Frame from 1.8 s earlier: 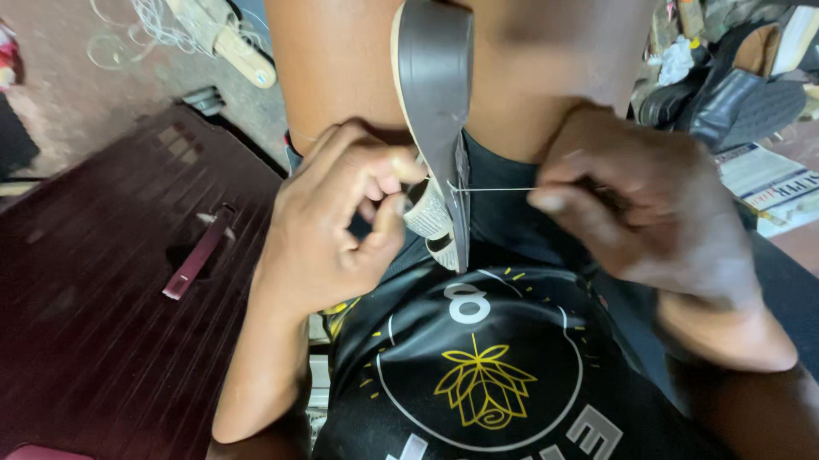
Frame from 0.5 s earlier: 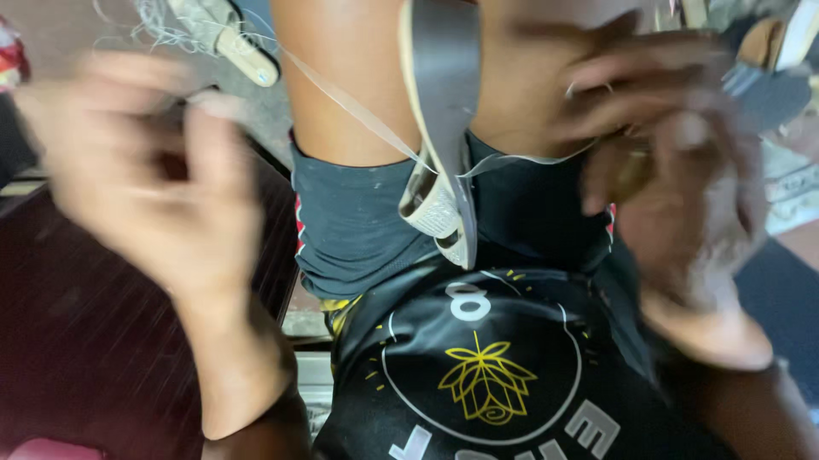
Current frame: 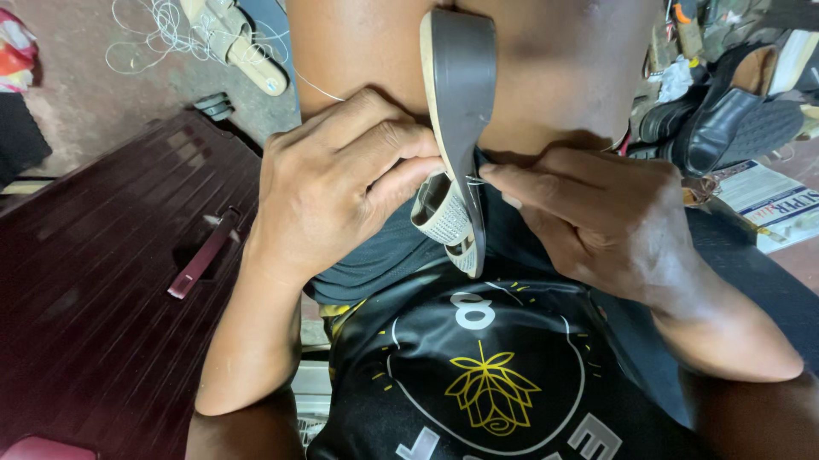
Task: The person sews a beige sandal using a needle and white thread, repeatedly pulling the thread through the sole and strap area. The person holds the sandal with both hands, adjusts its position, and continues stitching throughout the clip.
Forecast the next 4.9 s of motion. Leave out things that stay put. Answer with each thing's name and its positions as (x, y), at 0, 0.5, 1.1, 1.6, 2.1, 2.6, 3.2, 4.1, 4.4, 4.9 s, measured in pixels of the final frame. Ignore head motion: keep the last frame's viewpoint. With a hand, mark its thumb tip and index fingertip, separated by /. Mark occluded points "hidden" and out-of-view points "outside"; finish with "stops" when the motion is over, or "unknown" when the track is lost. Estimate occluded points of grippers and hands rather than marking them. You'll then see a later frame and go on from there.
beige wedge sandal: (457, 147) (469, 145) (461, 172) (538, 226) (557, 264) (565, 253) (537, 251) (525, 235) stops
wooden-handled stitching needle: (491, 166) (511, 166) hidden hidden hidden hidden hidden hidden hidden hidden
white thread: (326, 93) (339, 99) (319, 127) (348, 199) (399, 240) (422, 214) (399, 196) (393, 184) (388, 182) (385, 182)
left hand: (447, 161)/(430, 142) (461, 161)/(446, 141) (454, 190)/(435, 177) (510, 273)/(496, 239) (553, 296)/(532, 269) (562, 296)/(529, 266) (536, 279)/(498, 249) (524, 260)/(485, 230) (521, 258)/(479, 230) (520, 259)/(477, 230)
right hand: (524, 192)/(497, 171) (536, 189)/(509, 169) (521, 182)/(503, 184) (590, 214)/(582, 204) (581, 263)/(572, 247) (595, 265)/(590, 257) (577, 258)/(570, 258) (578, 241)/(561, 241) (564, 248)/(562, 249) (551, 260)/(560, 247)

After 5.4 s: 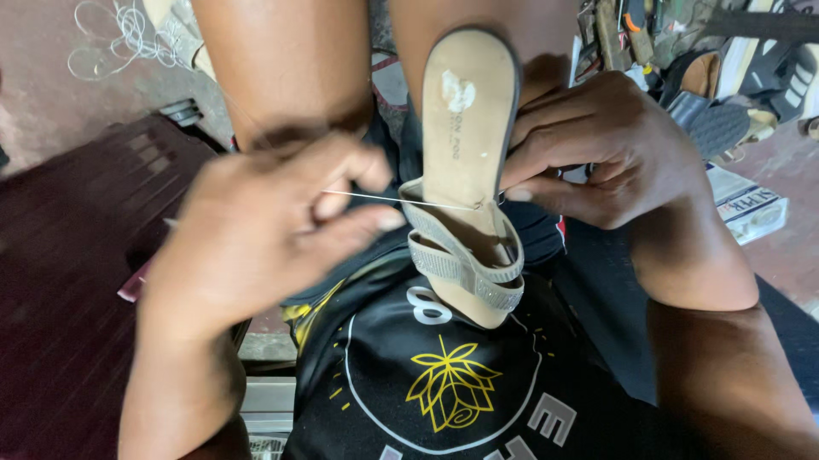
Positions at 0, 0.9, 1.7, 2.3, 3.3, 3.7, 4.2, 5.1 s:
beige wedge sandal: (465, 179) (416, 143) (370, 140) (373, 129) (368, 92) (384, 107) (378, 85) (360, 71)
wooden-handled stitching needle: (496, 197) (442, 169) (389, 166) hidden (486, 137) (515, 154) (555, 178) hidden
white thread: (377, 198) (324, 199) (360, 177) (363, 173) (444, 150) (423, 159) (443, 181) (507, 93)
left hand: (386, 220)/(371, 178) (266, 203)/(278, 189) (356, 177)/(348, 167) (357, 172)/(351, 165) (434, 195)/(397, 140) (388, 157)/(383, 135) (430, 201)/(435, 95) (424, 196)/(400, 62)
right hand: (512, 194)/(507, 186) (476, 161)/(454, 152) (424, 169)/(407, 162) (407, 164)/(461, 148) (483, 154)/(557, 140) (444, 212)/(444, 154) (483, 203)/(488, 192) outside

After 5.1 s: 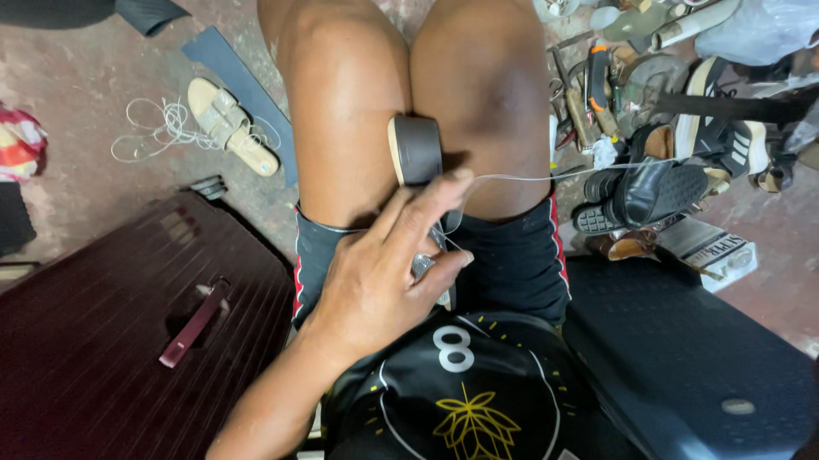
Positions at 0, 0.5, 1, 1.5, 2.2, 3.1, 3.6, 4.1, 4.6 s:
beige wedge sandal: (421, 176) (427, 176) (419, 202) (423, 200) (427, 203) (442, 194) (448, 174) (447, 191) (466, 217)
wooden-handled stitching needle: hidden hidden (468, 244) (474, 226) hidden (553, 218) (558, 184) (562, 151) (598, 207)
white thread: (512, 178) (468, 216) (435, 230) (350, 221) (432, 226) (416, 220) (405, 208) (408, 196) (330, 147)
left hand: (463, 260)/(454, 173) (464, 254)/(456, 164) (402, 234)/(382, 236) (264, 193)/(236, 235) (411, 230)/(390, 235) (436, 225)/(392, 218) (446, 207)/(367, 220) (367, 176)/(339, 173) (478, 204)/(440, 118)
right hand: (747, 120)/(758, 107) (506, 246)/(499, 202) (417, 286)/(444, 204) (417, 253)/(457, 191) (427, 272)/(462, 189) (582, 190)/(556, 223) (512, 182)/(510, 206) (536, 169)/(529, 198) (624, 167)/(603, 189)

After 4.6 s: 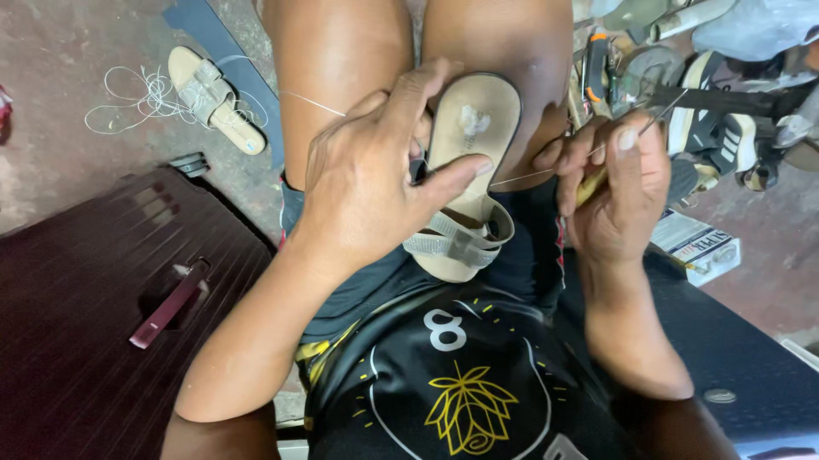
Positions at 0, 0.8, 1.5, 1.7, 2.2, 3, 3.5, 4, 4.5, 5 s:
beige wedge sandal: (466, 179) (494, 218) (476, 271) (468, 270) (479, 261) (488, 261) (491, 261) (494, 258) (505, 251) (508, 248)
wooden-handled stitching needle: (601, 176) (621, 227) (506, 275) (495, 276) (504, 267) (519, 255) (521, 256) hidden hidden hidden
white thread: (320, 105) (338, 148) (380, 159) (380, 152) (377, 151) (377, 159) (381, 163) (377, 157) (390, 153) (403, 155)
left hand: (479, 166)/(443, 66) (504, 189)/(478, 176) (465, 280)/(473, 146) (457, 279)/(483, 149) (466, 269)/(478, 155) (486, 263)/(481, 177) (493, 272)/(497, 177) (491, 268)/(499, 165) (497, 266)/(500, 137) (504, 261)/(537, 129)
right hand: (632, 132)/(607, 158) (649, 190)/(594, 178) (534, 293)/(515, 271) (525, 296)/(504, 271) (542, 285)/(517, 257) (561, 266)/(537, 253) (539, 258)/(525, 249) (534, 259)/(527, 253) (549, 252)/(542, 243) (546, 245)/(532, 238)

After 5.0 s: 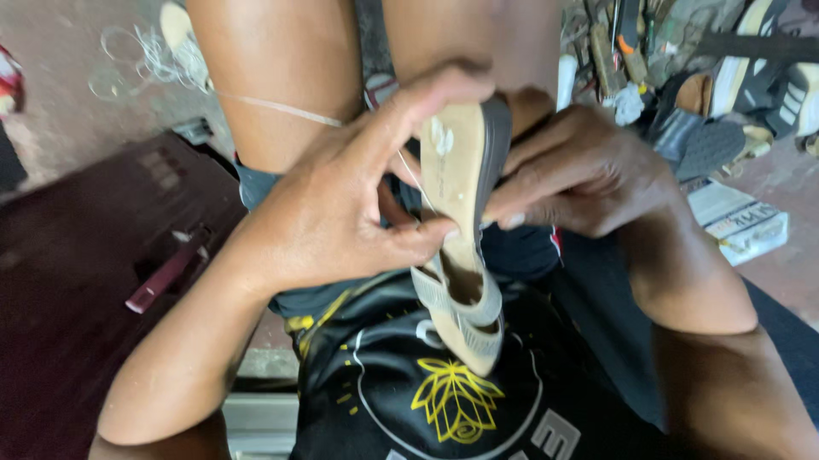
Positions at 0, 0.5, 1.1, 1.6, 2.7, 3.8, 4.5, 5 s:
beige wedge sandal: (459, 224) (460, 236) (462, 238) (459, 243) (478, 205) (462, 209) (466, 208) (467, 214)
white thread: (314, 116) (305, 114) (307, 114) (320, 116) (315, 109) (315, 136) (330, 134) (337, 134)
left hand: (446, 239)/(469, 81) (443, 249)/(472, 98) (444, 251)/(472, 101) (445, 247)/(469, 100) (451, 237)/(452, 41) (461, 229)/(454, 122) (465, 230)/(458, 123) (454, 235)/(463, 125)
right hand: (508, 221)/(490, 212) (501, 239)/(491, 230) (503, 245)/(488, 235) (492, 255)/(482, 240) (524, 206)/(522, 197) (484, 228)/(495, 194) (491, 236)/(546, 183) (486, 234)/(512, 185)

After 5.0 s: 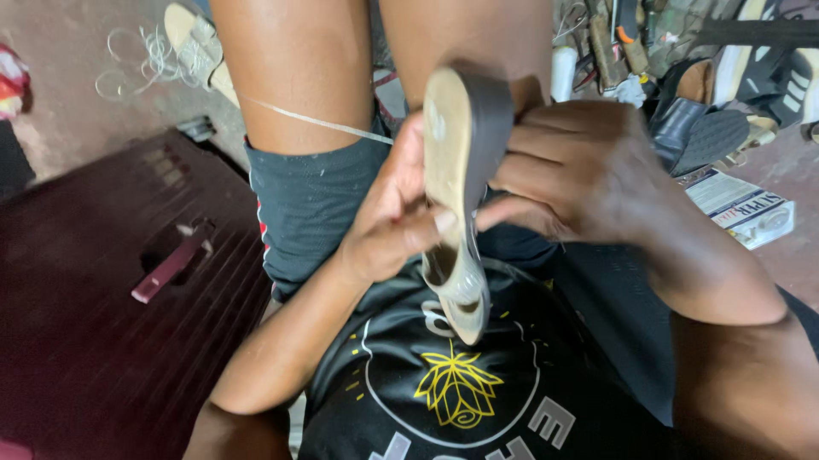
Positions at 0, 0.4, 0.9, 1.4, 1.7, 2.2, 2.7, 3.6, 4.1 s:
beige wedge sandal: (458, 202) (456, 201) (445, 195) (450, 198) (443, 193) (398, 190) (408, 194) (423, 188) (437, 188)
wooden-handled stitching needle: hidden hidden (477, 195) (487, 212) (511, 180) (557, 118) (475, 212) (447, 190) (466, 182)
white thread: (333, 125) (329, 124) (321, 123) (324, 123) (321, 122) (307, 121) (304, 115) (312, 118) (317, 125)
left hand: (445, 221)/(454, 117) (443, 215)/(450, 110) (433, 210)/(440, 100) (432, 216)/(449, 106) (426, 208)/(435, 92) (371, 185)/(427, 79) (389, 194)/(439, 84) (406, 203)/(413, 77) (434, 203)/(432, 108)
right hand: (477, 220)/(501, 173) (486, 199)/(515, 182) (503, 200)/(490, 176) (504, 214)/(476, 232) (472, 211)/(510, 197) (574, 94)/(538, 108) (510, 209)/(489, 194) (509, 187)/(450, 175) (523, 181)/(477, 174)

